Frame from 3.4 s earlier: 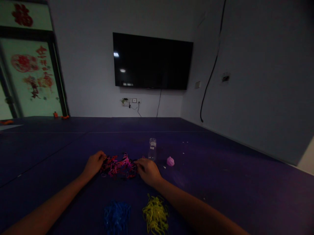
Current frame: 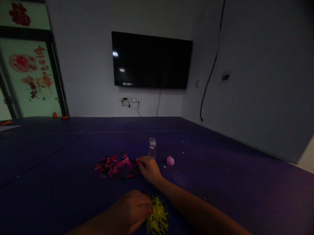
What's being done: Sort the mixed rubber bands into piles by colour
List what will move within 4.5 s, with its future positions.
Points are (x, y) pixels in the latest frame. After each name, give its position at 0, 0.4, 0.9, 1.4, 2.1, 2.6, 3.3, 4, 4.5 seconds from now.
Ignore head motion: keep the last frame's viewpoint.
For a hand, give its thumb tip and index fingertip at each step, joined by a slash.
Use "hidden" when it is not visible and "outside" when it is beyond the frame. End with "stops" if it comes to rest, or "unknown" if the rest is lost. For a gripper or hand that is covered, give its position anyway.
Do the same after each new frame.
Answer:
left hand: (148, 215)/(157, 220) (149, 221)/(159, 222) (137, 184)/(146, 186) (120, 165)/(126, 161) (102, 171)/(107, 165) (107, 171)/(113, 166) (111, 170)/(118, 166) stops
right hand: (140, 164)/(134, 161) (140, 164)/(134, 161) (143, 162)/(138, 158) (133, 223)/(134, 196) (143, 174)/(138, 174) (142, 173)/(138, 173) (140, 173)/(136, 171) (139, 174)/(135, 174) (142, 173)/(138, 173)

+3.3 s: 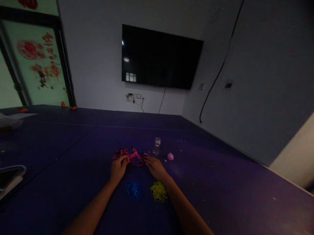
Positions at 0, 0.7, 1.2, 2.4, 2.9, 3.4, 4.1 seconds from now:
left hand: (125, 160)/(129, 157) (125, 159)/(129, 157) (125, 159)/(129, 157) (125, 160)/(129, 158) (123, 159)/(127, 156) (117, 159)/(115, 154) (122, 158)/(124, 153)
right hand: (147, 163)/(143, 161) (146, 164)/(142, 164) (148, 164)/(144, 164) (147, 163)/(143, 165) (137, 185)/(134, 186) (155, 164)/(152, 163) (154, 166)/(148, 163)

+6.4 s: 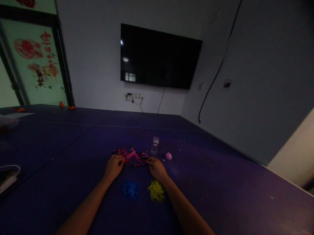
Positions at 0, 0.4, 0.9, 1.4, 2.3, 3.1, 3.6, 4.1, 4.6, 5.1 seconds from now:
left hand: (123, 160)/(126, 161) (124, 161)/(127, 159) (127, 163)/(129, 163) (127, 164)/(130, 161) (126, 164)/(131, 162) (126, 164)/(131, 165) (127, 163)/(131, 162) (128, 164)/(133, 162) stops

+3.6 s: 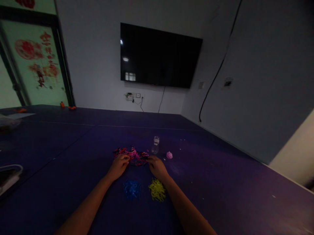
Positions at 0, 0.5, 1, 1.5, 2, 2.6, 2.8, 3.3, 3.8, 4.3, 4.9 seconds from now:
left hand: (128, 162)/(132, 162) (129, 163)/(134, 161) (129, 164)/(134, 163) (128, 165)/(134, 163) (127, 161)/(131, 161) (130, 165)/(131, 162) (129, 165)/(132, 163) (126, 165)/(133, 163) (125, 160)/(129, 158) (125, 160)/(130, 161) (120, 160)/(123, 159)
right hand: (150, 165)/(144, 162) (150, 165)/(144, 162) (150, 165)/(144, 161) (150, 165)/(144, 162) (150, 165)/(144, 162) (150, 165)/(143, 162) (150, 165)/(144, 162) (150, 165)/(143, 162) (150, 165)/(144, 162) (142, 171)/(142, 168) (143, 171)/(143, 173)

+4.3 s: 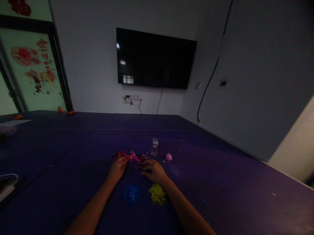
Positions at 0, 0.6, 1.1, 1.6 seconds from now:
small bunch of red rubber bands: hidden (117, 167) (95, 194) (103, 191)
left hand: (125, 164)/(129, 165) (119, 164)/(123, 163) (100, 195)/(106, 193) (97, 194)/(102, 192)
right hand: (142, 174)/(141, 172) (143, 175)/(143, 176) (112, 192)/(112, 192) (115, 190)/(105, 191)

